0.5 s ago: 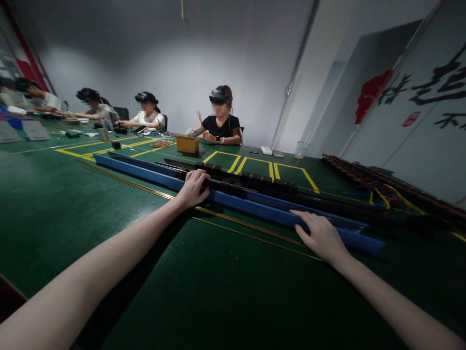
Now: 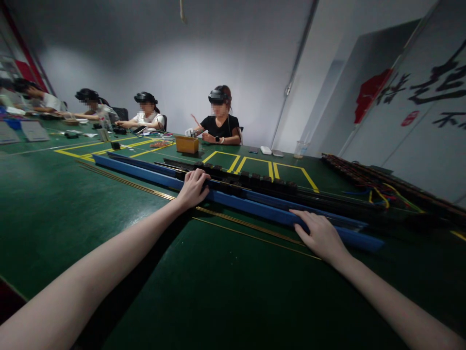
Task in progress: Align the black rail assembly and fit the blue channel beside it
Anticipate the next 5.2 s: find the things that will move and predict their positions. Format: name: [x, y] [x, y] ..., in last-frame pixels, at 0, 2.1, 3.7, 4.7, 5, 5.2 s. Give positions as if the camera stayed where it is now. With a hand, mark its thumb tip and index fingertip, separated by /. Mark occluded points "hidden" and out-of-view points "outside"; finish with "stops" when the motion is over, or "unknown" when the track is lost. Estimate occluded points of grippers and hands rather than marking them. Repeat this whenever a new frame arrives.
long thin brass strip: hidden [228, 199] [235, 196] [244, 198] [246, 196] [250, 193]
left hand: [206, 187]/[211, 179] [210, 195]/[218, 187] [125, 168]/[118, 164] [148, 175]/[134, 166] [154, 171]/[146, 166] [155, 168]/[148, 161]
right hand: [296, 222]/[289, 211] [295, 223]/[291, 218] [340, 230]/[351, 208] [356, 219]/[366, 219] [356, 224]/[360, 217] [350, 225]/[355, 213]

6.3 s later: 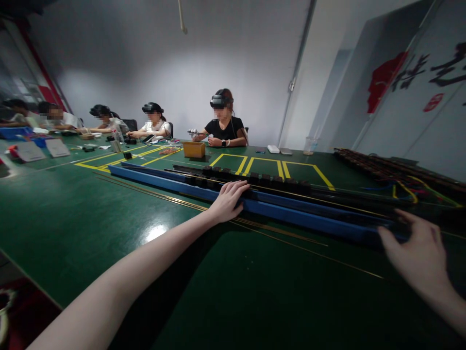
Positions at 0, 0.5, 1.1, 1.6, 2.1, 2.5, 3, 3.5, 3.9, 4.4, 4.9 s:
long thin brass strip: [306, 198] [311, 201] [311, 201] [311, 200] [314, 202] [313, 204] [317, 205] stops
right hand: [379, 225]/[396, 209] [381, 225]/[391, 212] [379, 225]/[384, 213] [378, 224]/[386, 212] [379, 224]/[381, 216] [380, 224]/[378, 222] [388, 223]/[383, 223] stops

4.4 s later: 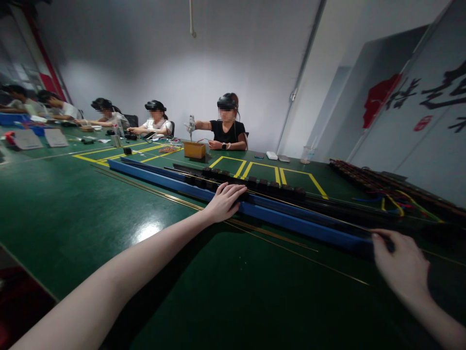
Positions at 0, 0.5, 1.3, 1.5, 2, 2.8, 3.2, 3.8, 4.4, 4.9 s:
left hand: [238, 203]/[248, 189] [240, 203]/[247, 189] [228, 194]/[236, 186] [226, 193]/[232, 184] [217, 188]/[223, 182] [210, 184]/[215, 181] [209, 184]/[214, 182] [212, 186]/[216, 181] [208, 183]/[211, 181] [203, 181]/[208, 179]
right hand: [375, 232]/[370, 233] [374, 233]/[369, 233] [342, 237]/[342, 220] [339, 238]/[338, 220] [363, 234]/[362, 229] [349, 235]/[347, 223] [343, 235]/[346, 220] [344, 235]/[347, 219] [337, 238]/[338, 219] [357, 232]/[356, 229]

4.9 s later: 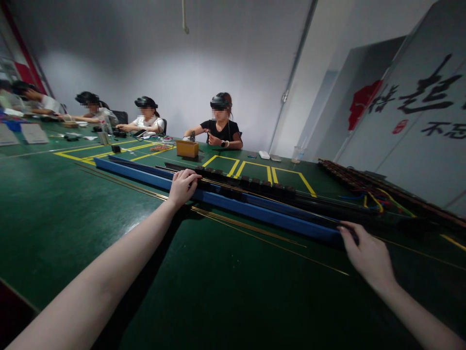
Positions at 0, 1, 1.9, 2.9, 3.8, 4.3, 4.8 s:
left hand: [196, 180]/[201, 178] [191, 178]/[196, 176] [181, 174]/[184, 172] [185, 176]/[189, 175] stops
right hand: [343, 228]/[341, 224] [323, 234]/[324, 214] [337, 229]/[335, 219] [336, 229]/[338, 215] [326, 232]/[330, 211] [351, 226]/[360, 214] [363, 230]/[394, 220]

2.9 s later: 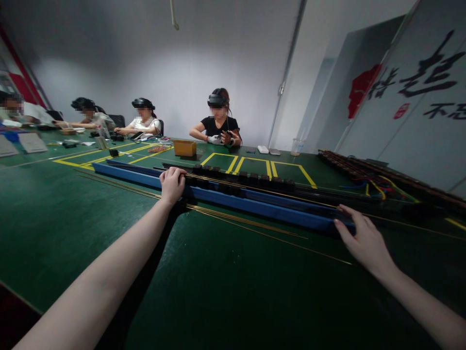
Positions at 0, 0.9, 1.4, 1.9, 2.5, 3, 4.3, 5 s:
long thin brass strip: [296, 198] [299, 198] [298, 197] [297, 198] [297, 197] [294, 199] [286, 197] [283, 193]
left hand: [183, 175]/[186, 174] [182, 177]/[185, 174] [181, 176]/[186, 174] [182, 177]/[186, 174] [190, 181]/[197, 176] [203, 186]/[212, 180] stops
right hand: [336, 219]/[338, 205] [327, 223]/[330, 202] [352, 215]/[361, 203] [365, 218]/[396, 206] [336, 218]/[343, 200] [340, 216]/[339, 204] [326, 223]/[324, 205] [353, 216]/[351, 204]

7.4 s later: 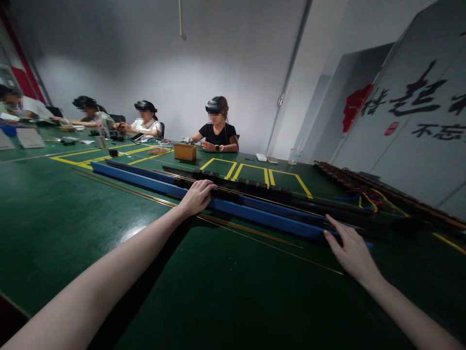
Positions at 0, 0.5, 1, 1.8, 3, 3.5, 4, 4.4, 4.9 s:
long thin brass strip: [255, 195] [254, 197] [245, 195] [245, 194] [234, 192] [229, 190] [222, 188] [221, 188] [217, 186]
left hand: [209, 194]/[217, 187] [209, 195]/[220, 186] [207, 193]/[214, 185] [204, 189]/[205, 184] [211, 192]/[212, 184] [214, 196]/[220, 185] [208, 189]/[210, 184] [215, 196]/[221, 187] [210, 191]/[215, 186]
right hand: [326, 230]/[325, 216] [326, 230]/[324, 217] [323, 231]/[321, 215] [348, 227]/[346, 221] [319, 234]/[317, 214] [317, 234]/[315, 216] [317, 235]/[313, 219] stops

